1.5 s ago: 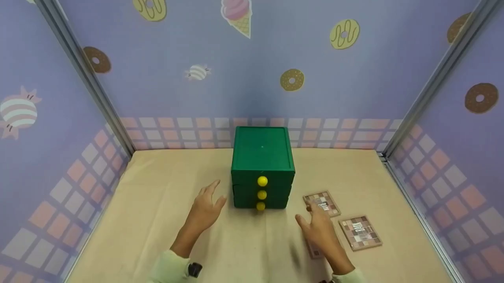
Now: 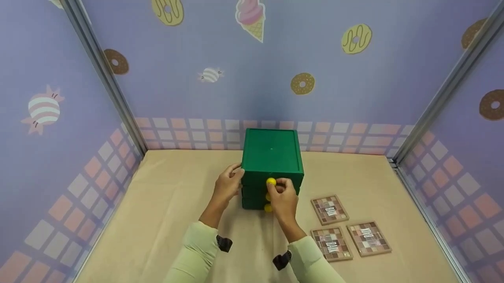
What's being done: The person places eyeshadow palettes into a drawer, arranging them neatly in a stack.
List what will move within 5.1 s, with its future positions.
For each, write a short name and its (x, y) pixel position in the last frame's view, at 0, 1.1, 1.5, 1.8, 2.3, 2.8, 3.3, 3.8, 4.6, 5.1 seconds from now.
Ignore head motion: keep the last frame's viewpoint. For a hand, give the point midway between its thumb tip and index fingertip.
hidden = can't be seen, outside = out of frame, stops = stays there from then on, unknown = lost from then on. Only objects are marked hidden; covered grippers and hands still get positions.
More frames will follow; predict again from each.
green drawer with yellow knob: (272, 178) (273, 188) (273, 194) (272, 200) stops
square eyeshadow palette: (332, 244) (332, 244) (332, 244) (332, 244) (332, 244) (332, 244) (328, 243) (329, 242) (328, 239) (332, 206)
right hand: (269, 178) (270, 196) (271, 207) (270, 220) (276, 228) (314, 234) (321, 254) (324, 250) (325, 242) (330, 212)

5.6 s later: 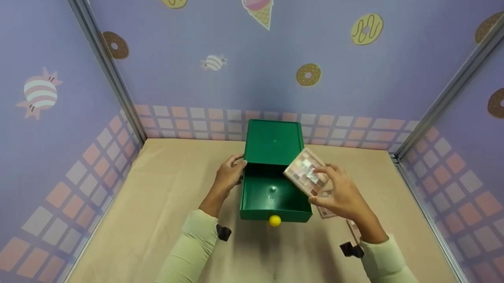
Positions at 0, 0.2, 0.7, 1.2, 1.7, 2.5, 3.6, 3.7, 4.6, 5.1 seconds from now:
square eyeshadow palette: (308, 173) (288, 177) (268, 186) (268, 189) (257, 191) stops
square eyeshadow palette: (328, 209) (328, 209) (328, 209) (328, 209) (328, 209) (328, 209) (331, 201) (331, 201) (329, 185) (317, 162)
right hand: (309, 182) (292, 186) (274, 192) (266, 191) (280, 171) (328, 180) (326, 206) (326, 206) (328, 189) (320, 172)

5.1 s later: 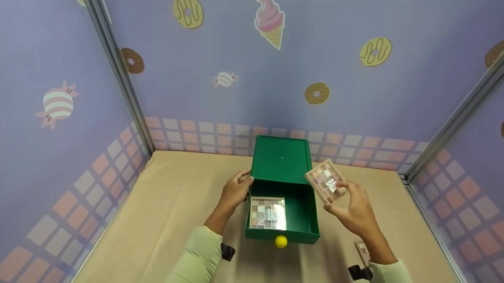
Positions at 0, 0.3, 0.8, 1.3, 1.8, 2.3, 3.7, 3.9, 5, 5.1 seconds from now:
square eyeshadow palette: (327, 182) (302, 188) (278, 203) (272, 208) (270, 212) stops
square eyeshadow palette: (365, 253) (365, 253) (365, 253) (365, 253) (365, 253) (365, 253) (376, 253) stops
right hand: (328, 192) (309, 200) (287, 209) (280, 211) (284, 204) (326, 194) (367, 255) (368, 259) (372, 257) (371, 255)

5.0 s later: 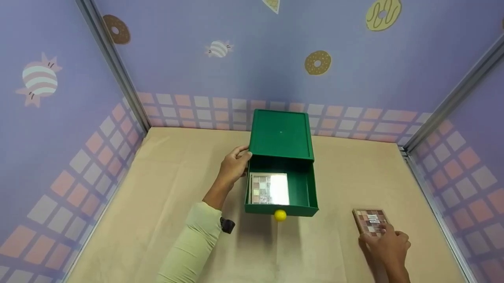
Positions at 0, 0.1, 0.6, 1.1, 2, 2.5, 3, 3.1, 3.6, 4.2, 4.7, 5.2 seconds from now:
green drawer with yellow knob: (281, 190) (281, 190) (281, 190) (281, 190) (281, 190) (281, 190) (281, 190) (281, 190) (281, 190) (281, 190) (281, 188) (281, 178)
square eyeshadow palette: (373, 223) (374, 222) (365, 199) (349, 175) (278, 183) (268, 187) stops
right hand: (368, 227) (367, 224) (362, 204) (347, 184) (289, 189) (279, 191) (286, 181) (290, 183) (293, 204) (281, 213) (281, 209) (281, 187)

